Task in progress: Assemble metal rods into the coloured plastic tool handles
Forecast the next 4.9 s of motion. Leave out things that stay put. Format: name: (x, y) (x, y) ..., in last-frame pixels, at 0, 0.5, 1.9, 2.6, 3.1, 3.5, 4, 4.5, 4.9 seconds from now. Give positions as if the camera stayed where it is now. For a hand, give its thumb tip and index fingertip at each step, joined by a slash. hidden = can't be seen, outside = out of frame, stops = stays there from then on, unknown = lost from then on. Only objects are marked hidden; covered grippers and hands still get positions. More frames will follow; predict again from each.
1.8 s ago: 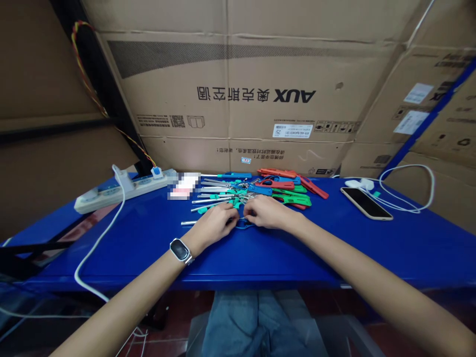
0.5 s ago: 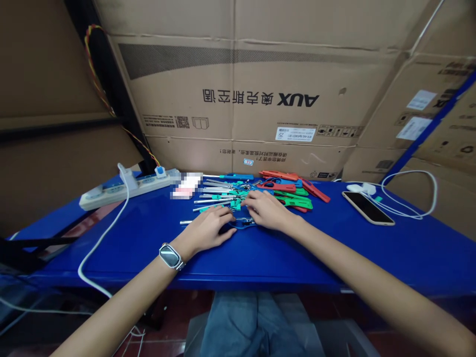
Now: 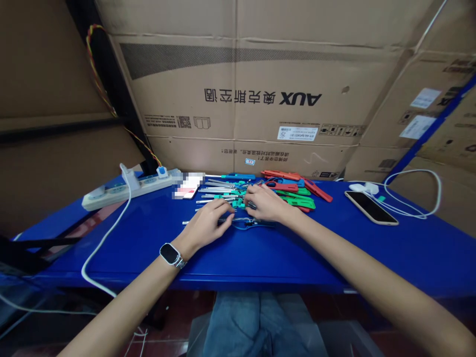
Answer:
small green plastic trigger: hidden (245, 202) (242, 220) (245, 222) (247, 220) (245, 217) stops
left hand: (232, 215)/(233, 216) (246, 200)/(245, 201) (236, 217)/(240, 219) (242, 220)/(244, 221) (241, 225)/(242, 223) (240, 225)/(239, 227) stops
right hand: (246, 208)/(246, 207) (246, 206)/(246, 203) (258, 227)/(250, 224) (258, 227)/(252, 229) (247, 222)/(244, 220) (253, 218)/(248, 220) (245, 219)/(242, 218) (246, 218)/(244, 219) (246, 222)/(240, 213)

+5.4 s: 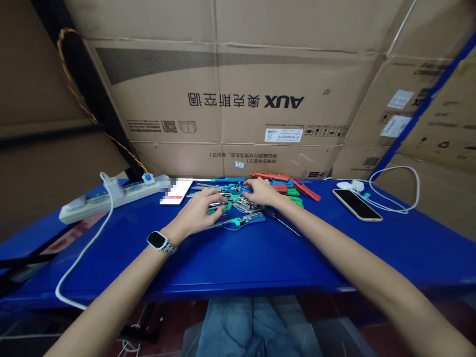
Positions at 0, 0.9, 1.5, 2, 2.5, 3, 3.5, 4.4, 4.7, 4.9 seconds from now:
blue handle shell with long metal rod: (228, 223) (228, 223) (221, 223) (223, 223) (225, 221) (225, 225) (225, 227) (218, 230) stops
small green plastic trigger: (236, 221) (236, 221) (236, 221) (234, 223) (235, 225) hidden hidden hidden (227, 226) (227, 226)
blue plastic handle cover: (249, 187) (239, 206) (241, 222) (243, 223) (243, 221) (241, 225) stops
small screwdriver with purple handle: (281, 222) hidden hidden hidden hidden hidden hidden (270, 208) (250, 196) (235, 202)
left hand: (224, 207)/(226, 206) (205, 191)/(211, 206) (214, 198)/(217, 211) (235, 232)/(231, 221) (233, 229)/(231, 219) (230, 228)/(228, 226) (233, 235)/(224, 231) (261, 207)/(263, 206) (247, 193)/(245, 194) (232, 185)/(230, 183)
right hand: (243, 193)/(243, 185) (242, 210)/(239, 208) (237, 230)/(236, 220) (238, 231)/(236, 221) (239, 229)/(243, 221) (246, 231)/(246, 226) (239, 233)/(236, 227) (268, 213)/(264, 210) (245, 198)/(244, 197) (224, 197)/(229, 198)

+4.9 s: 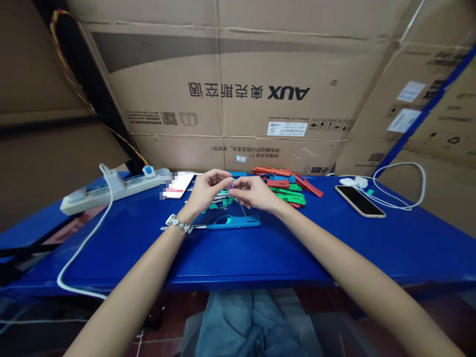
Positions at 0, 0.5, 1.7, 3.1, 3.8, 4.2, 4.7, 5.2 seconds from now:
blue handle shell with long metal rod: (218, 226) (218, 226) (218, 226) (230, 217) (231, 217) (217, 223) stops
small screwdriver with purple handle: (237, 196) (237, 191) (247, 190) (255, 188) (250, 188) (245, 185) (251, 191) (249, 193)
left hand: (234, 179)/(231, 177) (223, 197)/(219, 204) (228, 203)/(227, 205) (248, 220)/(246, 213) (248, 215)/(245, 209) (259, 177)/(252, 179) (255, 179)/(257, 181) (253, 177)/(252, 179)
right hand: (225, 191)/(230, 192) (232, 188)/(237, 190) (247, 181)/(253, 182) (248, 184)/(253, 188) (242, 188)/(251, 193) (243, 187)/(247, 190) (248, 189)/(247, 194) (247, 187)/(247, 185)

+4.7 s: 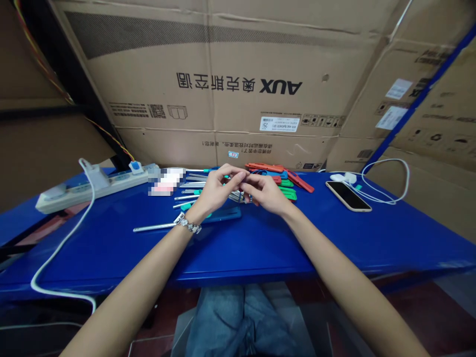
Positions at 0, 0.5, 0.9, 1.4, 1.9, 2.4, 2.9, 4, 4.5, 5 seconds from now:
blue handle shell with long metal rod: (206, 220) (206, 220) (206, 220) (206, 220) (218, 214) stops
left hand: (245, 175)/(248, 177) (244, 172)/(243, 175) (247, 174)/(245, 177) (232, 190)/(232, 190) (236, 216)/(235, 210) stops
right hand: (237, 184)/(238, 190) (237, 183)/(237, 181) (233, 185)/(242, 180) (232, 183)/(243, 175) (235, 173)/(237, 172) (238, 172)/(236, 175) (243, 170)/(239, 176) (241, 172)/(237, 174) (236, 170)/(240, 172) (232, 173)/(248, 175)

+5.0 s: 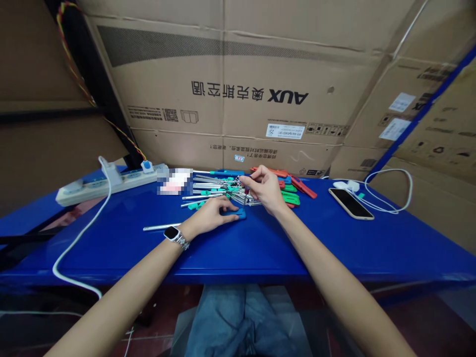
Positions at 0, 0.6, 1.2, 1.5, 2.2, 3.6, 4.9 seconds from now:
blue handle shell with long metal rod: (226, 213) (226, 214) (226, 214) (226, 214) (225, 214) (224, 195) (209, 183)
blue plastic handle cover: (237, 213) (237, 213) (237, 213) (238, 213) (237, 213) (235, 197) (204, 190)
small screwdriver with purple handle: (247, 188) (247, 189) (247, 189) (246, 188) (246, 188) hidden (226, 194)
left hand: (241, 218)/(240, 211) (241, 218)/(241, 211) (242, 217)/(241, 212) (241, 217)/(240, 213) (241, 217)/(240, 213) (234, 199)/(233, 186) (215, 182)/(218, 187)
right hand: (240, 176)/(255, 178) (242, 177)/(256, 179) (241, 178)/(253, 182) (244, 176)/(245, 177) (242, 176)/(244, 181) (240, 200)/(240, 202) (221, 199)/(227, 201)

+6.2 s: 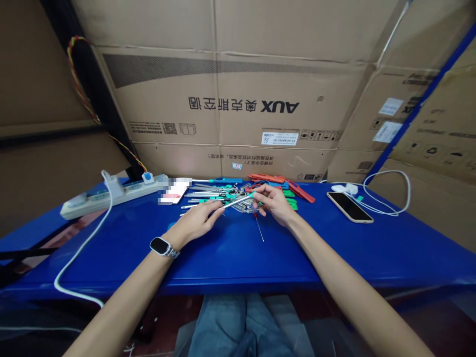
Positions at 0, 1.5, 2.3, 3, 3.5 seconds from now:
blue handle shell with long metal rod: (225, 206) (233, 201) (237, 202) (236, 205) (235, 207)
blue plastic handle cover: hidden (215, 205) (229, 205) (229, 209) (229, 211)
left hand: (225, 209)/(223, 216) (224, 211)/(223, 199) (230, 209)/(232, 206) (231, 210)/(231, 214) (233, 209)/(231, 221)
right hand: (251, 195)/(253, 194) (247, 192)/(246, 194) (239, 198)/(240, 198) (236, 204)/(242, 204) (235, 205)/(241, 208)

